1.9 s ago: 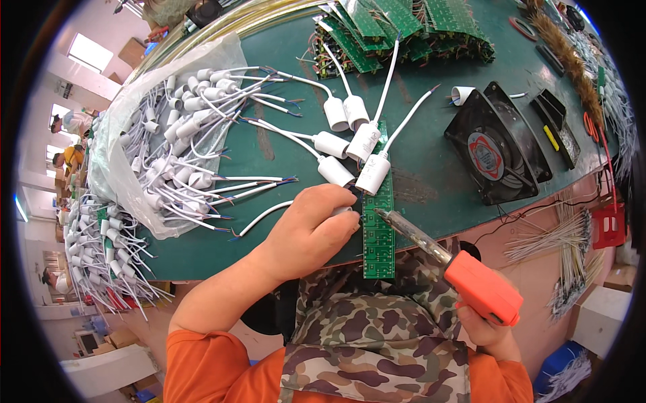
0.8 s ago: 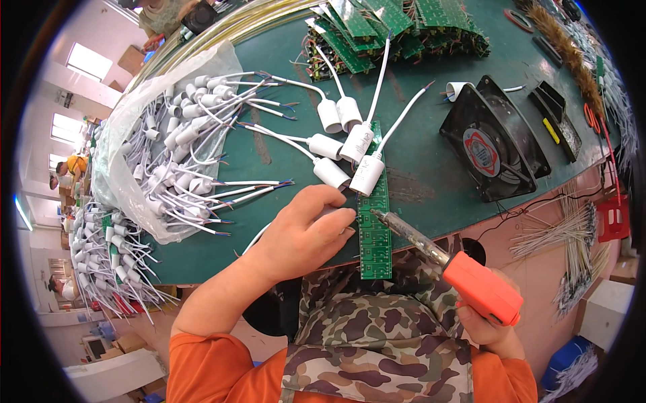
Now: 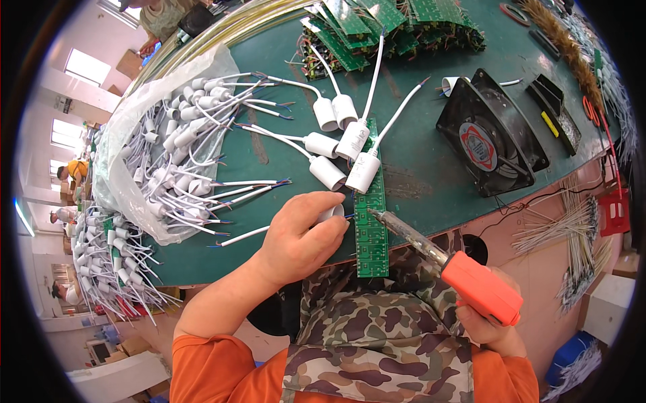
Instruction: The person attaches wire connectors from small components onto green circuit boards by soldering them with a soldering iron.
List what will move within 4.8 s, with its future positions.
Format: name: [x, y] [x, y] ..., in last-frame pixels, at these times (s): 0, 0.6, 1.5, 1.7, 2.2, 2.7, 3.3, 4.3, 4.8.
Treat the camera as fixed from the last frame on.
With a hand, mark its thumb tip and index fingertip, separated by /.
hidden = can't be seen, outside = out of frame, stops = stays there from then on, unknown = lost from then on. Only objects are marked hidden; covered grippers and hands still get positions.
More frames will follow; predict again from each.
orange soldering gun: [467, 278] [465, 278] [457, 276] [456, 276] [474, 275] [480, 270] [519, 246] [549, 234] [557, 238]
long green circuit board: [370, 210] [370, 210] [370, 210] [370, 210] [370, 210] [374, 206] [388, 191] stops
white lamp socket with wire: [329, 214] [330, 213] [331, 211] [331, 210] [330, 209] [336, 216] [353, 196] [342, 193] [342, 193]
left hand: [339, 225]/[338, 219] [338, 228]/[340, 217] [339, 225]/[346, 219] [339, 225]/[347, 218] [341, 226]/[348, 217] [344, 232]/[363, 217] [351, 216]/[381, 201] [460, 330]/[504, 308] [246, 198]/[245, 181]
right hand: [448, 310]/[471, 272] [448, 310]/[469, 274] [441, 308]/[459, 272] [442, 308]/[458, 272] [453, 309]/[469, 275] [457, 307]/[470, 280] [498, 288]/[504, 258] [512, 292]/[527, 232] [532, 270]/[544, 241]

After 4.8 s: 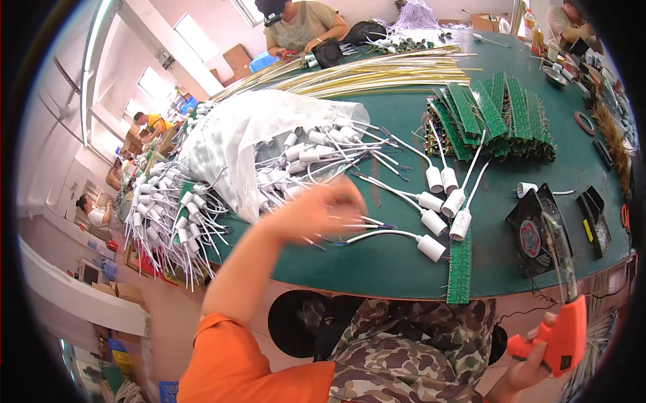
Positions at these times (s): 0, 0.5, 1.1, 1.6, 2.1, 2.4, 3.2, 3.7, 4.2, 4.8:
orange soldering gun: [568, 318] [551, 321] [536, 331] [519, 335] [503, 335] [500, 335] [494, 334] [500, 336] [499, 337] [494, 335]
white lamp socket with wire: hidden [294, 142] [405, 255] [414, 259] [424, 261] stops
left hand: [358, 226]/[358, 213] [291, 149]/[285, 135] [410, 264]/[426, 256] [423, 266]/[431, 262] [429, 271]/[438, 266] [430, 272]/[440, 267] stops
right hand: [543, 342]/[558, 320] [523, 349]/[541, 325] [506, 361]/[520, 335] [491, 357]/[495, 350] [479, 358]/[488, 345] [474, 361]/[492, 338] [473, 358]/[498, 329] stops

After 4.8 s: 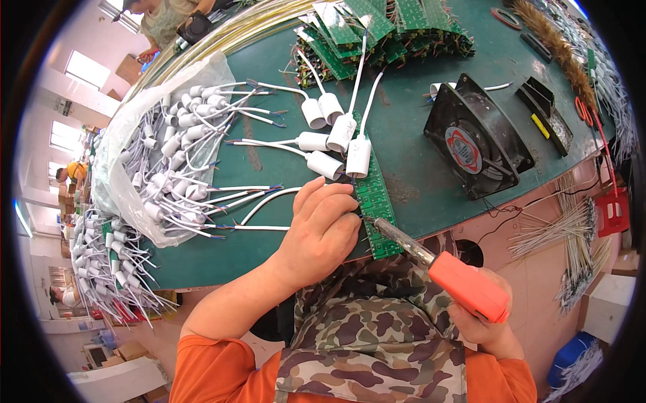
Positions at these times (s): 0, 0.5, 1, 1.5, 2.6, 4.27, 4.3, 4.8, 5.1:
orange soldering gun: [456, 277] [476, 279] [457, 279] [471, 277] [499, 268] [535, 230] [533, 233] [521, 257] [511, 269]
white lamp socket with wire: [338, 218] [338, 219] hidden hidden [344, 224] [374, 196] stops
white lamp socket with wire: hidden hidden hidden hidden hidden [197, 100] [198, 102] [250, 176] [304, 208]
right hand: [443, 306]/[462, 273] [456, 309]/[473, 276] [445, 305]/[464, 274] [453, 307]/[471, 273] [476, 306]/[488, 279] [516, 273]/[535, 238] [517, 275]/[535, 241] [504, 289]/[513, 267] [490, 299]/[497, 273]

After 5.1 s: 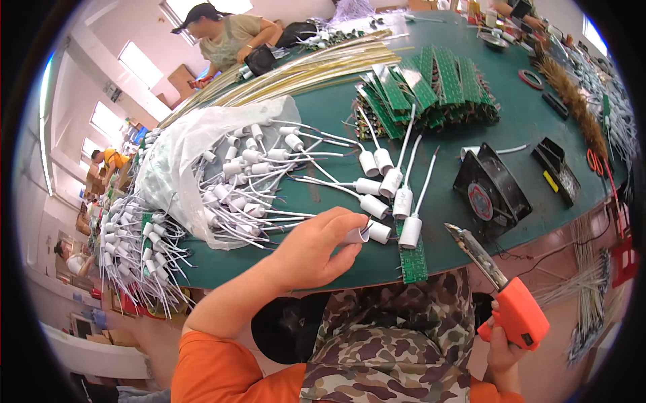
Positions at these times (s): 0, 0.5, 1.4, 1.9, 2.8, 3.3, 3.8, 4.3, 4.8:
orange soldering gun: [515, 301] [506, 307] [477, 320] [472, 319] [481, 320] [473, 322] [469, 323] [493, 320] [494, 321]
white lamp socket with wire: [355, 234] [357, 243] [378, 255] stops
left hand: [352, 250]/[365, 219] [368, 254]/[378, 237] [383, 267]/[395, 259] [385, 268]/[396, 258] [387, 268]/[395, 260] [386, 274]/[391, 263] [383, 271]/[395, 263] stops
right hand: [495, 328]/[503, 305] [483, 333]/[484, 326] [455, 348]/[472, 321] [453, 344]/[472, 314] [468, 338]/[473, 332] [458, 345]/[476, 317] [458, 347]/[473, 315] [475, 339]/[482, 335] [475, 348]/[486, 326]

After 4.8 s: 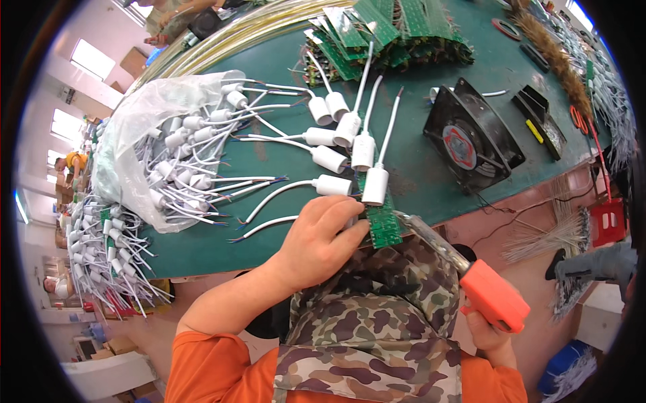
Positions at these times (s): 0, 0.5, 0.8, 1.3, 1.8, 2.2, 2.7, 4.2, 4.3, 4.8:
orange soldering gun: [482, 285] [503, 263] [500, 262] [508, 275] [494, 287] [480, 294] [458, 293] [422, 296] [429, 298] [426, 304]
white lamp socket with wire: [346, 221] [338, 202] [344, 202] stops
white lamp socket with wire: [237, 100] [237, 100] [240, 91] [158, 9] [328, 231] [334, 225] [342, 228] [306, 229] [311, 230] [300, 238]
left hand: [349, 235]/[364, 225] [345, 216]/[359, 202] [247, 88]/[230, 89] [169, 11]/[147, 2] [338, 233]/[345, 221] [344, 234]/[353, 228] [353, 238]/[361, 230] [321, 242]/[326, 236] [318, 242]/[323, 238] [314, 246]/[320, 242]
right hand: [464, 315]/[474, 290] [489, 290]/[491, 269] [485, 294]/[488, 267] [481, 308]/[489, 279] [470, 312]/[472, 307] [457, 320]/[465, 300] [446, 317]/[458, 295] [425, 321]/[445, 284] [430, 325]/[456, 286] [426, 329]/[448, 293]

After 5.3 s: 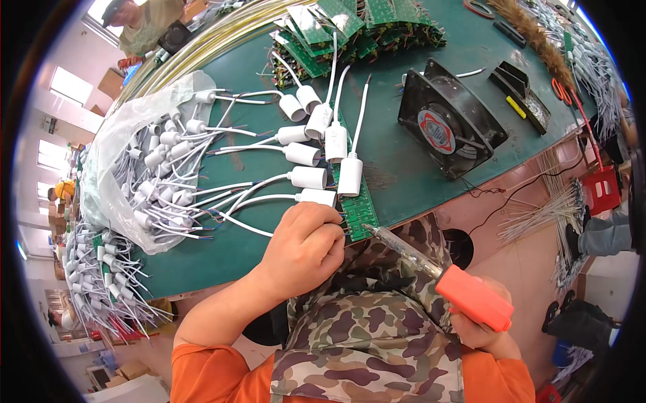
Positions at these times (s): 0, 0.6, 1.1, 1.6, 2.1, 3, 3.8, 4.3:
orange soldering gun: [462, 290] [448, 288] [454, 288] [452, 289] [599, 187] [534, 108] [533, 111] hidden
left hand: [337, 239]/[336, 235] [338, 236]/[341, 233] [341, 235]/[340, 233] [339, 235]/[341, 233] [337, 236]/[335, 233] [327, 236]/[329, 227] [278, 218]/[277, 214] [56, 278]/[35, 265]
right hand: [452, 307]/[454, 303] [437, 313]/[448, 283] [448, 307]/[450, 301] [439, 312]/[456, 282] [589, 197]/[586, 187] [539, 106]/[523, 105] [534, 133]/[538, 140] unknown

